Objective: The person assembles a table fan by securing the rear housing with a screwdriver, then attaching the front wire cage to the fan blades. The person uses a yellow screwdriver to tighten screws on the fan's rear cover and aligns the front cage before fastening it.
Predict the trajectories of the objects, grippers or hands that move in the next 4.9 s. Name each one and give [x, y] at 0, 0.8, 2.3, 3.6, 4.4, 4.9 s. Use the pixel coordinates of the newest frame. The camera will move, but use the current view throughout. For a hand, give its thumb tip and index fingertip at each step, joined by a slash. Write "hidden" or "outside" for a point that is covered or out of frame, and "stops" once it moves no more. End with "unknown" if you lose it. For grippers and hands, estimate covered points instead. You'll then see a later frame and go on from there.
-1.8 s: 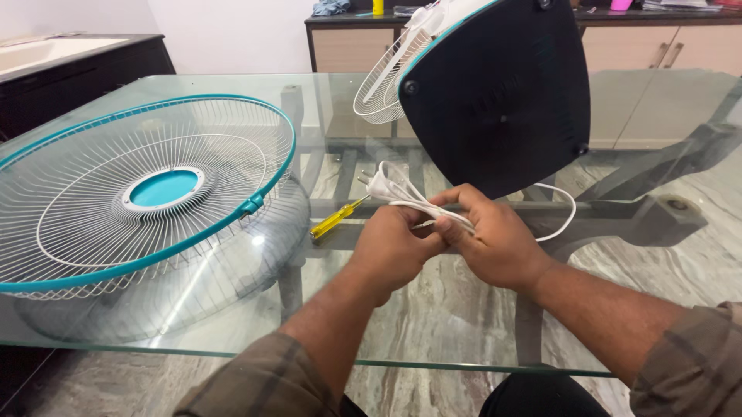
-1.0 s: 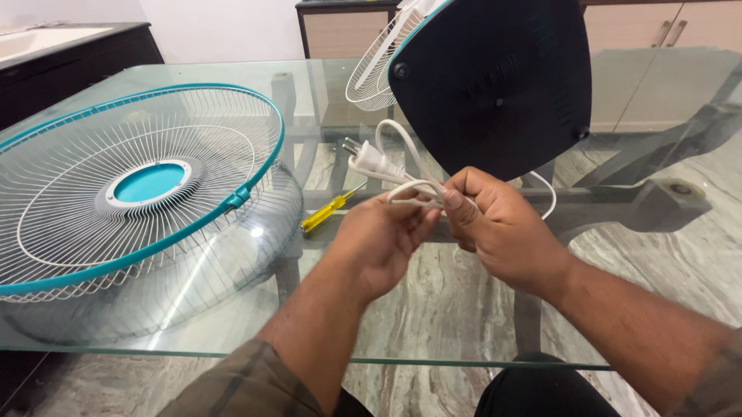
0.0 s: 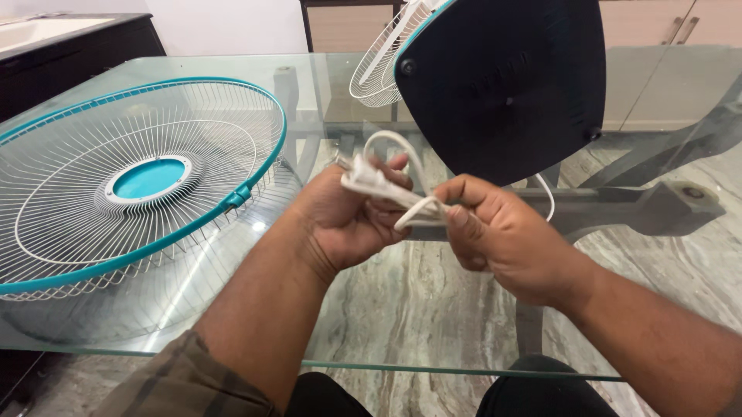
white power cord with plug: [406, 197] [402, 191] [430, 179] [420, 226] [433, 236] [443, 233]
left hand: [387, 154]/[398, 160] [432, 194]/[431, 199] [393, 146]/[420, 172] [412, 215]/[402, 214] [434, 258]/[424, 234] [442, 254]/[431, 221]
right hand: [451, 208]/[431, 217] [421, 204]/[422, 239] [450, 194]/[434, 212] [430, 234]/[440, 234] [439, 239]/[437, 234] [454, 242]/[444, 221]

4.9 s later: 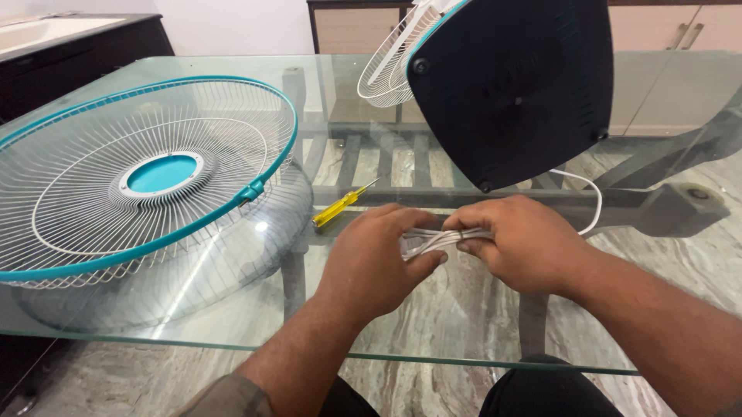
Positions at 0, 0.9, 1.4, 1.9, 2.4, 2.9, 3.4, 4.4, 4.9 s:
white power cord with plug: [443, 237] [703, 217] outside stops
yellow screwdriver: [343, 204] [356, 194] [489, 224] [516, 233] [520, 224] [524, 222] [516, 207] [561, 176] [619, 162]
left hand: [442, 259]/[431, 226] [360, 228]/[356, 199] [490, 249]/[480, 228] [467, 190]/[436, 171] [477, 172]/[470, 165] [478, 172]/[470, 157] [482, 174]/[471, 154] [479, 164]/[447, 145] [454, 105]/[432, 81]
right hand: [454, 247]/[444, 226] outside/[705, 193] [507, 217]/[480, 228] [501, 228]/[496, 242] [503, 215]/[493, 230] [512, 212]/[500, 222] [504, 218]/[510, 227] [563, 188]/[554, 186] [611, 173]/[601, 173]

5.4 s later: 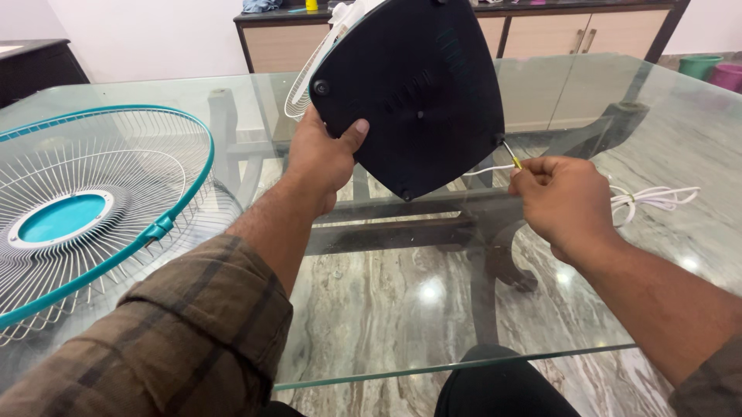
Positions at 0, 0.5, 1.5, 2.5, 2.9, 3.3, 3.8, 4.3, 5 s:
yellow screwdriver: [518, 166] [514, 164] [522, 164] [529, 163] [526, 159] [535, 154] [548, 166] stops
left hand: [362, 125]/[346, 105] [370, 126]/[352, 100] [373, 128]/[353, 99] [375, 132]/[354, 104] [373, 132]/[358, 108] [373, 131]/[358, 107] [376, 129]/[338, 115] [556, 183]/[568, 196] [565, 178]/[568, 192]
right hand: [517, 174]/[519, 176] [513, 171]/[507, 182] [516, 170]/[511, 183] [525, 170]/[528, 172] [525, 162]/[513, 173] [534, 167]/[558, 175] [527, 143]/[535, 160] [540, 147]/[528, 162] [536, 150]/[534, 165]

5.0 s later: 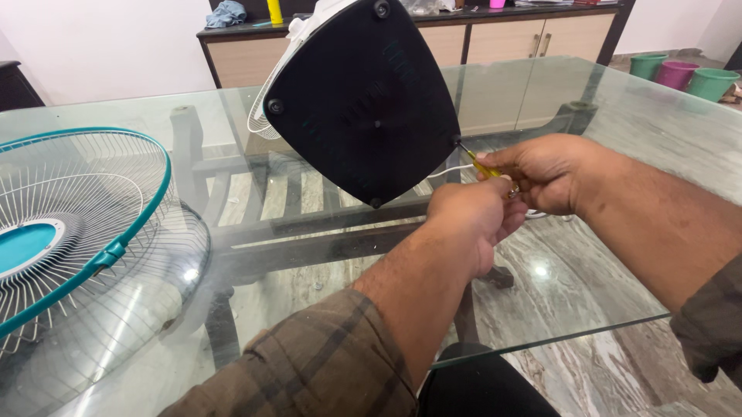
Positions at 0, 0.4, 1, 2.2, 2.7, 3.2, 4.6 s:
yellow screwdriver: [485, 169] [479, 166] [480, 165] [402, 190] [282, 174] [268, 173] [246, 155]
left hand: [504, 179]/[509, 192] [502, 172]/[512, 183] [506, 168]/[512, 177] [430, 206]/[439, 218] [290, 179]/[311, 195] [276, 179]/[291, 198] [222, 144]/[252, 161]
right hand: [478, 153]/[478, 168] [473, 150]/[478, 171] [470, 149]/[473, 167] [405, 168]/[397, 201] [283, 146]/[275, 174] [269, 142]/[261, 171] [257, 120]/[245, 137]

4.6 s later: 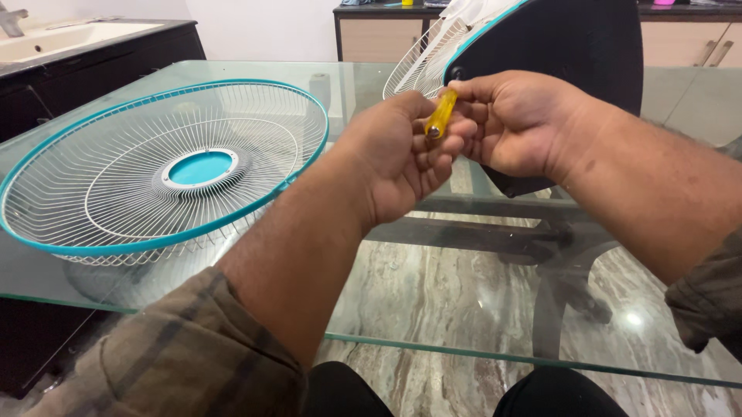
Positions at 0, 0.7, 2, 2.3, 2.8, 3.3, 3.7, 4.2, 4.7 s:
yellow screwdriver: [442, 112] hidden hidden [521, 89] [601, 37] [597, 23] [603, 13] [607, 12] [625, 15]
left hand: [433, 97]/[457, 118] [472, 82]/[460, 111] [485, 118]/[455, 112] [545, 86]/[517, 123] [635, 38]/[603, 77] [636, 17]/[615, 56] [647, 9]/[622, 46] [652, 8]/[620, 50] outside/[622, 37]
right hand: [453, 81]/[438, 96] [444, 73]/[441, 94] [470, 81]/[447, 99] [524, 60]/[493, 76] [604, 7]/[562, 24] outside/[573, 20] outside/[574, 13] outside/[578, 12] outside/[588, 0]

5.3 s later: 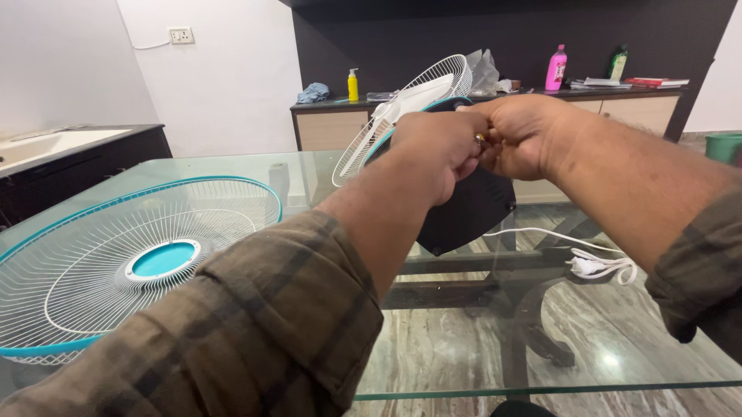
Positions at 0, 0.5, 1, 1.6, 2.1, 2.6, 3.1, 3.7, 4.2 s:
yellow screwdriver: [479, 136] [471, 128] [471, 127] [482, 136] [479, 138] [466, 144] [370, 185] [107, 214] outside
teal-rimmed wire fan cage: [160, 259] [160, 259] [160, 259] [160, 259] [160, 259] [160, 259] [160, 259] [160, 259] [158, 278]
left hand: [479, 122]/[473, 135] [462, 124]/[485, 136] [470, 113]/[477, 129] [478, 121]/[486, 134] [482, 119]/[482, 130] [469, 149]/[474, 165] [370, 200]/[370, 219] [143, 232]/[101, 249] outside
right hand: [458, 104]/[464, 119] [474, 109]/[468, 128] [470, 105]/[472, 122] [473, 115]/[465, 133] [472, 116]/[472, 126] [472, 120]/[457, 139] [374, 175]/[360, 190] [295, 224]/[316, 227] [280, 228]/[278, 240]

